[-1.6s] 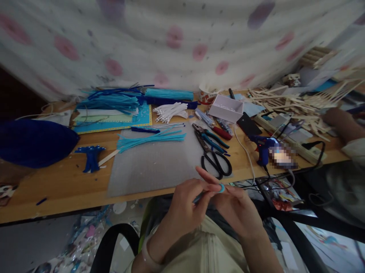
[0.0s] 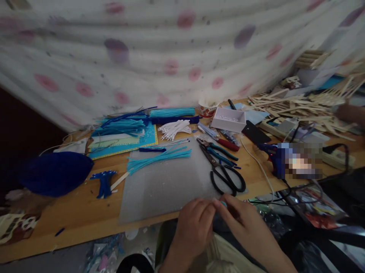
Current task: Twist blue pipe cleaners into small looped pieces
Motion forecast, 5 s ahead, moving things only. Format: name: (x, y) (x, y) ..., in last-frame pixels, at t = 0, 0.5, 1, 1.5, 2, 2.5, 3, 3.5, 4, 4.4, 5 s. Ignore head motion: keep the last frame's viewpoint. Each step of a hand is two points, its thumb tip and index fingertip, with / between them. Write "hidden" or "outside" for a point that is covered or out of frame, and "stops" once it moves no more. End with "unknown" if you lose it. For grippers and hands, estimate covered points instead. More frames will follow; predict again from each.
light blue pipe cleaner: (223, 203) (225, 201) (227, 198) (229, 196) (229, 212) (212, 214) (208, 200) (208, 189) (212, 182) (211, 182) (223, 223)
left hand: (211, 212)/(220, 207) (227, 227)/(227, 234) (253, 251)/(258, 260) (219, 201)/(226, 198) (222, 220)/(233, 217) (227, 205)/(225, 225) (212, 201)/(207, 202) (212, 198)/(219, 194) (205, 181)/(211, 179) (205, 184)/(207, 186) (226, 214)/(225, 219)
right hand: (214, 201)/(223, 214) (228, 219)/(229, 229) outside (232, 187)/(243, 201) (229, 202)/(242, 213) (228, 201)/(232, 214) (230, 197)/(235, 210) (218, 185)/(228, 197) (217, 175)/(221, 187) (212, 176)/(218, 187) (243, 204)/(238, 213)

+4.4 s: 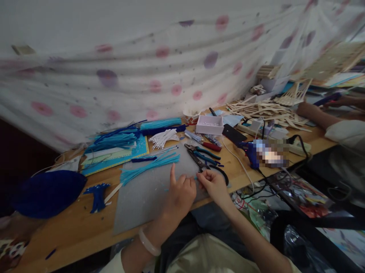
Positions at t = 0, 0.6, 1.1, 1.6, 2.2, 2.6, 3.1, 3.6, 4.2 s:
light blue pipe cleaner: (195, 179) (200, 207) (201, 195) (205, 202) (193, 191) (193, 213) (197, 202) (199, 204) (196, 197)
left hand: (191, 182)/(194, 184) (204, 201)/(203, 205) (200, 197)/(203, 200) (204, 202)/(205, 213) (188, 198)/(195, 199) (195, 206)/(197, 222) (197, 200)/(200, 208) (195, 202)/(201, 208) (194, 197)/(198, 208)
right hand: (195, 173)/(201, 183) (211, 187)/(211, 197) (206, 178)/(214, 194) (208, 193)/(208, 198) (195, 185)/(199, 189) (203, 199)/(204, 199) (199, 199)/(200, 199) (197, 188)/(197, 194) (199, 190)/(198, 193)

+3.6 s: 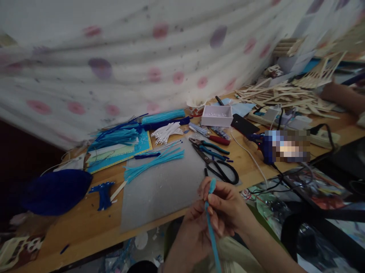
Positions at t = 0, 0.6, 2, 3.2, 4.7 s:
light blue pipe cleaner: (208, 211) (204, 204) (202, 198) (209, 206) (206, 199)
left hand: (203, 210)/(210, 214) (202, 204)/(207, 215) (198, 209)/(208, 204) (202, 206)/(210, 228) (198, 205)/(203, 215)
right hand: (206, 195)/(205, 199) (208, 198)/(207, 200) (200, 195)/(203, 197) (214, 204)/(211, 202) (207, 196)/(207, 196)

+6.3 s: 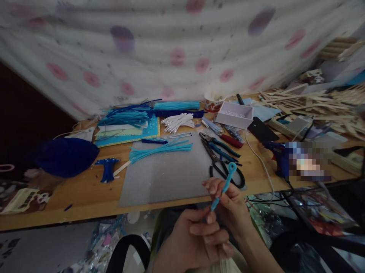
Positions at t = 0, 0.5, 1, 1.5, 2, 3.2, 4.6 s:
light blue pipe cleaner: (222, 190) (222, 191) (211, 181) (223, 186) (222, 184) (220, 181) (225, 185)
left hand: (210, 205)/(207, 222) (203, 203)/(202, 217) (196, 203)/(203, 208) (207, 204)/(208, 219) (201, 197)/(208, 215) (202, 202)/(212, 194) (205, 205)/(212, 215)
right hand: (220, 192)/(215, 195) (218, 193)/(213, 195) (209, 185)/(208, 187) (219, 189)/(214, 190) (214, 190)/(211, 191) (215, 184)/(214, 185) (216, 189)/(218, 187)

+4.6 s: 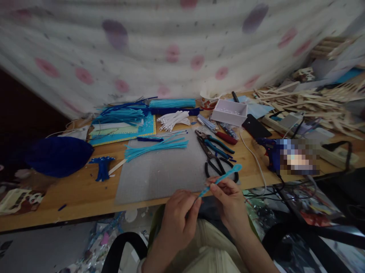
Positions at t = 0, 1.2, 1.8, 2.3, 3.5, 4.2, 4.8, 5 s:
light blue pipe cleaner: (219, 180) (213, 189) (219, 189) (220, 186) (224, 189) (209, 189) (211, 204) (213, 211)
left hand: (199, 200)/(206, 209) (185, 201)/(194, 216) (205, 207)/(211, 205) (201, 201)/(208, 202) (216, 196)/(216, 210) (204, 180)/(204, 175) (205, 186)/(198, 192) (202, 189)/(201, 196)
right hand: (210, 184)/(212, 182) (224, 183)/(223, 181) (228, 179)/(226, 176) (229, 175)/(222, 175) (231, 179)/(225, 182) (208, 182)/(208, 184) (202, 193)/(196, 199) (201, 196)/(199, 211)

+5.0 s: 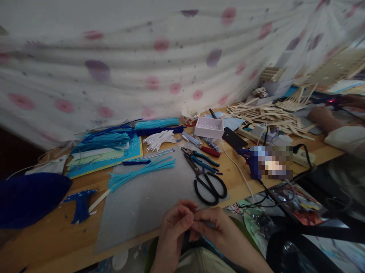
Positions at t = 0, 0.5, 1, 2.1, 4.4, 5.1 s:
light blue pipe cleaner: (204, 237) (189, 219) (186, 220) (179, 217) hidden hidden
left hand: (190, 213)/(191, 221) (179, 212)/(182, 213) (174, 214)/(180, 216) (164, 202)/(162, 198) (145, 167)/(146, 167) (142, 162)/(144, 158)
right hand: (189, 222)/(190, 240) (187, 217)/(186, 234) (185, 217)/(187, 236) (182, 220)/(180, 238) unknown

